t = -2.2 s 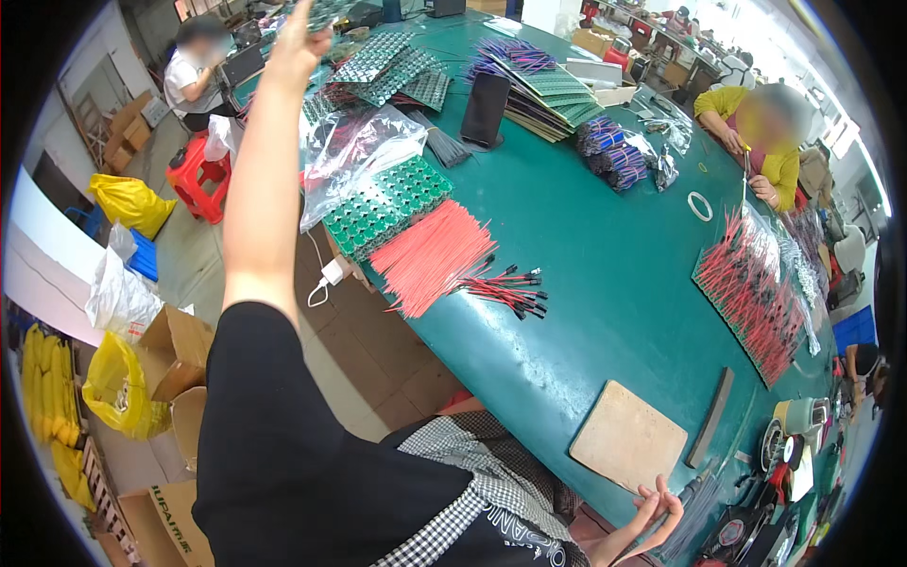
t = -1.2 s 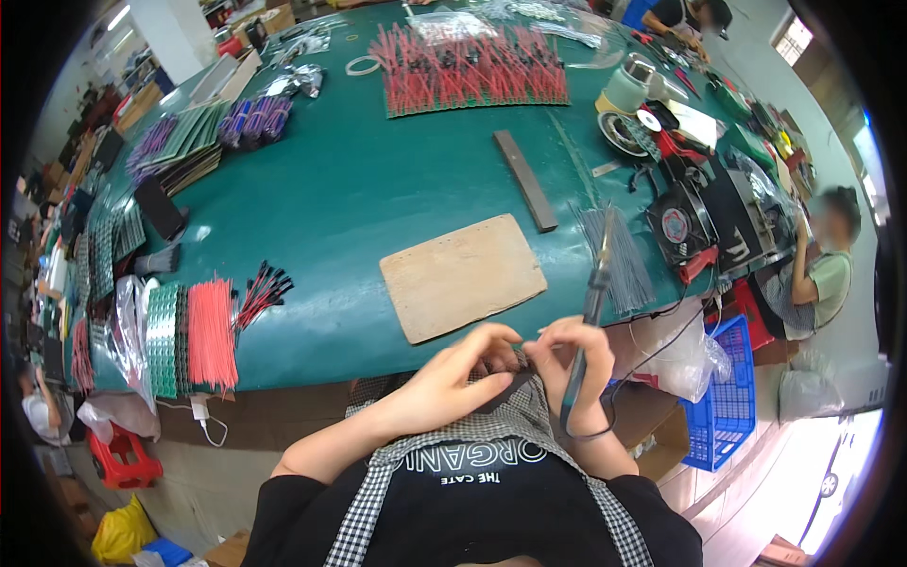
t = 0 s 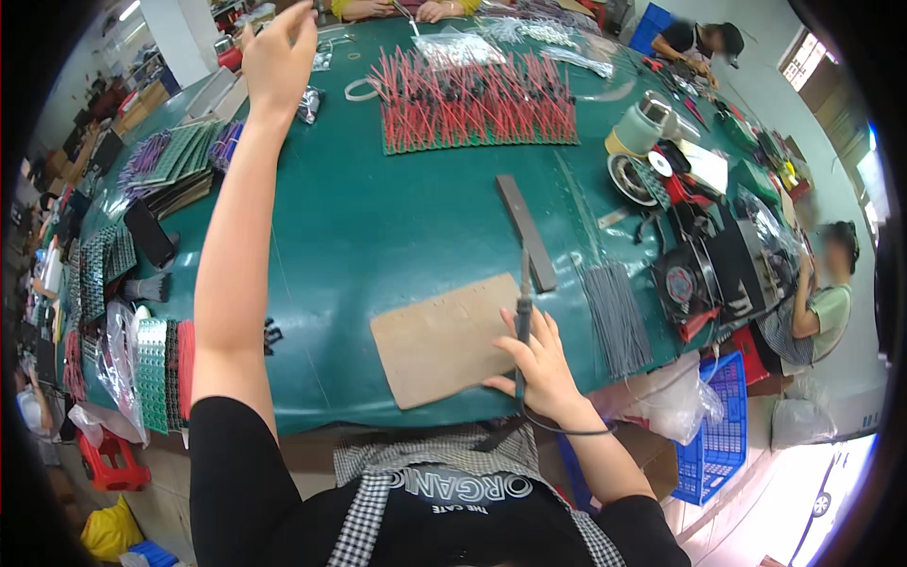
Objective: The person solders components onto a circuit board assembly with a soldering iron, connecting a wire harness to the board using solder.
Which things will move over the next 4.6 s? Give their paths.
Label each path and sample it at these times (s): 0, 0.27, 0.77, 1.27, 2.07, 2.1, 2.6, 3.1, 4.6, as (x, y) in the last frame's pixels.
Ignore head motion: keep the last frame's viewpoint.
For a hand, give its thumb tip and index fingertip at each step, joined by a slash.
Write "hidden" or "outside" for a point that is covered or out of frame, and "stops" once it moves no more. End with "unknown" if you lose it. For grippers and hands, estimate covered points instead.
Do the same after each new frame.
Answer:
soldering iron: (523, 323) (540, 325) (529, 331) (527, 321) (528, 343) (530, 345) (758, 275) hidden hidden
green circuit board panel with red wires: (439, 108) (439, 108) (428, 111) (403, 121) (349, 199) stops
silver solder wire: (426, 376) (394, 356) (362, 334) (364, 311) (295, 356) (292, 359) (278, 365) (278, 383) (261, 217)
left hand: (309, 18)/(310, 5) (318, 15)/outside (379, 144)/(367, 144) (366, 150)/(349, 155) (317, 228)/(312, 228) (309, 231)/(304, 231) (295, 233)/(290, 235) (293, 244)/(289, 244) (296, 208)/(301, 208)
right hand: (491, 381)/(501, 340) (493, 386)/(508, 342) (492, 388)/(505, 347) (493, 381)/(504, 337) (500, 389)/(515, 361) (496, 392)/(511, 366) (768, 264)/(758, 268) (719, 221)/(702, 221) (431, 182)/(425, 179)

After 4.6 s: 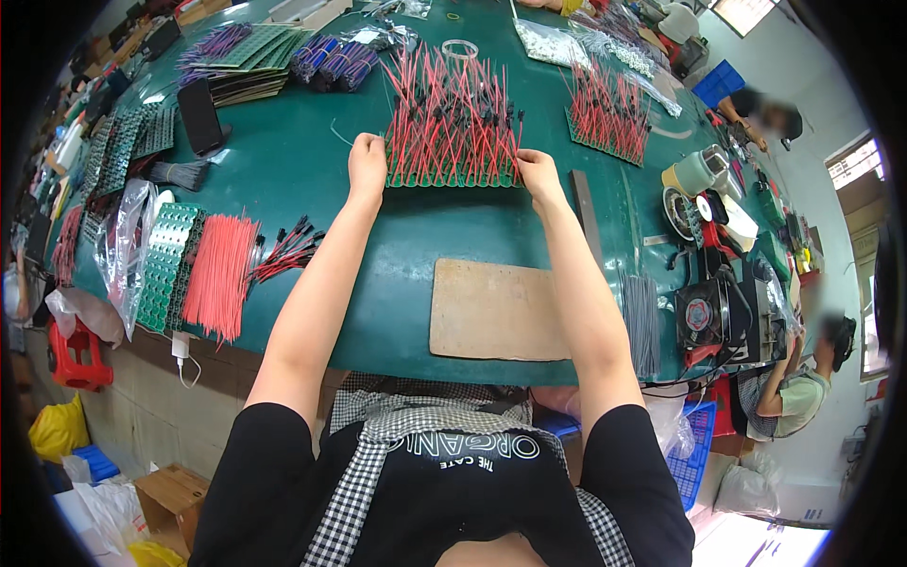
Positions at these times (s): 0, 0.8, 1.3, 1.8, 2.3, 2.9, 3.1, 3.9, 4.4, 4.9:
tan and white foam-backed pad: (499, 310) (499, 310) (512, 301) (576, 307) (648, 203) (548, 201) (538, 202) (503, 208) (562, 269) (495, 309)
green circuit board panel with red wires: (452, 139) (431, 220) (384, 230) (387, 236) (467, 227) (464, 234) (449, 239) (429, 246) (511, 216) (505, 261)
silver solder wire: (337, 133) (392, 330) hidden hidden hidden hidden hidden hidden hidden (456, 305)
left hand: (378, 137)/(380, 139) (330, 213)/(386, 192) (278, 243)/(318, 212) (275, 249)/(325, 217) (345, 211)/(411, 190) (392, 196)/(473, 175) (400, 195)/(478, 170) (381, 196)/(466, 167) (608, 233)/(527, 163) (573, 309)/(549, 254)
right hand: (511, 157)/(504, 153) (529, 223)/(522, 209) (557, 329)/(583, 320) (562, 332)/(588, 313) (606, 244)/(627, 208) (524, 297)/(580, 187) (499, 312)/(546, 191) (518, 256)/(500, 202) (499, 242)/(508, 219) (531, 294)/(534, 278)

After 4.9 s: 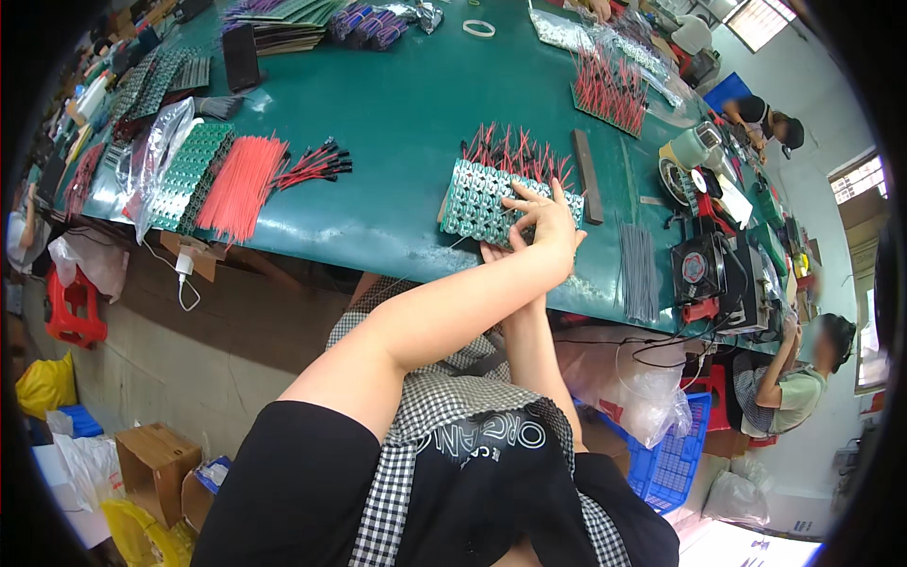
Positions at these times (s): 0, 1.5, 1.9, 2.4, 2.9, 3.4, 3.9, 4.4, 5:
tan and white foam-backed pad: (496, 247) (485, 251) (485, 251) (485, 251) (514, 273) (522, 281) (531, 281) (520, 282) (453, 207)
green circuit board panel with red wires: (507, 198) (500, 209) (501, 210) (500, 209) (505, 220) (506, 228) (514, 237) (522, 238) (511, 219)
dark metal bar: (588, 176) (527, 161) stops
silver solder wire: (459, 242) (456, 254) (457, 248) hidden hidden hidden (367, 253) (369, 254) (349, 245)
left hand: (572, 252)/(549, 196) (566, 231)/(542, 177) (570, 236)/(545, 173) (562, 243)/(549, 173) (440, 188)/(430, 181) (445, 201)/(442, 215) (451, 222)/(446, 235) (450, 225)/(444, 234) (407, 216)/(427, 188)
right hand: (531, 221)/(534, 216) (517, 147)/(535, 151) (523, 148)/(542, 158) (539, 164)/(556, 164) (577, 218)/(583, 207) (580, 224)/(584, 212) (585, 220)/(587, 206) (598, 226)/(597, 216) (542, 249)/(565, 207)

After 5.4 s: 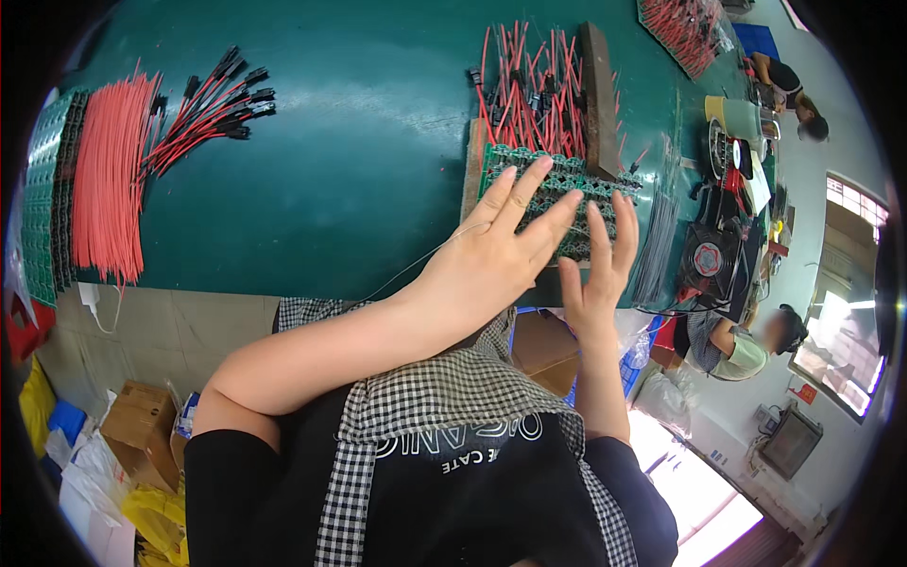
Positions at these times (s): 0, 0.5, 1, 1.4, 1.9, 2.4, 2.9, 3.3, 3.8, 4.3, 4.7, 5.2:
silver solder wire: (408, 268) (421, 269) (431, 277) (427, 281) (416, 274) (417, 268) (420, 272) (422, 272) (425, 271) (419, 258) (416, 242) (462, 105)
thin gray lead wire: hidden hidden hidden hidden hidden hidden hidden (558, 45) (562, 18) outside (574, 7) (521, 42)
left hand: (515, 276)/(558, 215) (529, 265)/(560, 206) (539, 258)/(555, 211) (535, 271)/(561, 211) stops

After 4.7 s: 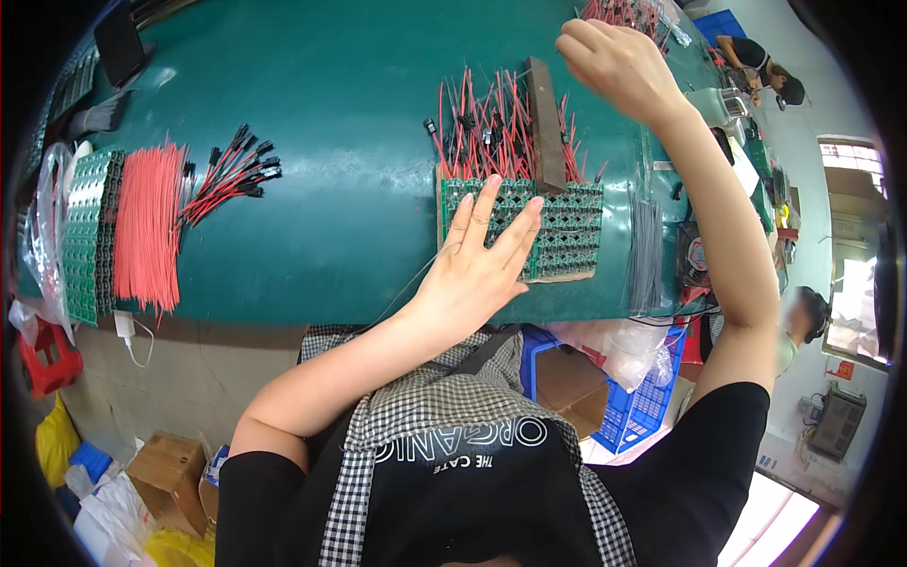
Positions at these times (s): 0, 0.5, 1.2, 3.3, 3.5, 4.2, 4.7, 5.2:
silver solder wire: (411, 281) (421, 156) (405, 155) (414, 201) (412, 202) (410, 208) stops
thin gray lead wire: (517, 49) (467, 93) (446, 148) hidden hidden hidden hidden (418, 99)
left hand: (512, 283)/(527, 222) (423, 171)/(443, 196) (434, 192)/(433, 186) (443, 212)/(440, 202) stops
right hand: (577, 59)/(574, 46) (505, 99)/(493, 88) (471, 143)/(465, 138) (466, 171)/(464, 164) (459, 173)/(457, 167) (456, 177)/(454, 172) stops

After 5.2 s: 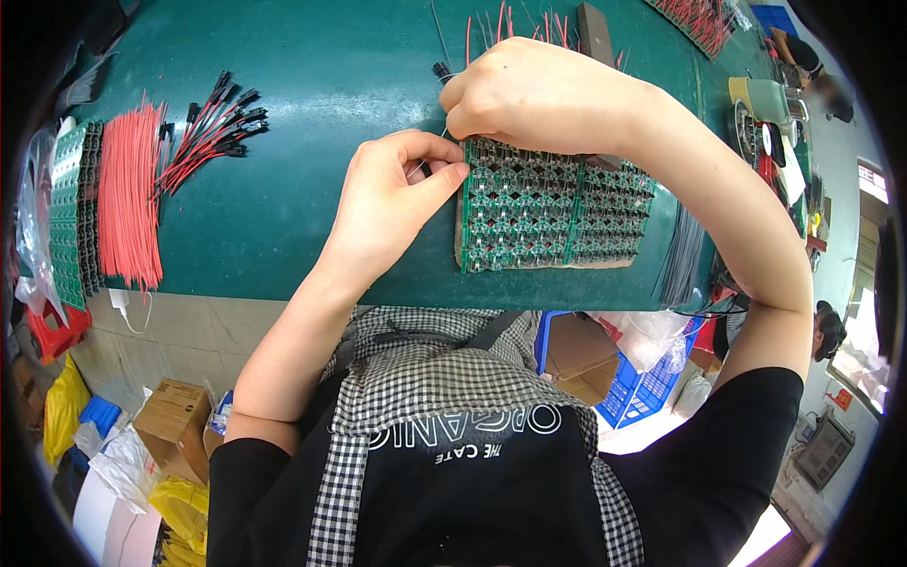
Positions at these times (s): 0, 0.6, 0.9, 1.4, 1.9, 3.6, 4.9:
right hand: (486, 129)/(479, 125) (485, 133)/(477, 126) (481, 130)/(480, 125) (493, 132)/(498, 126) (494, 132)/(474, 131) (487, 129)/(475, 129) (488, 141)/(481, 137)

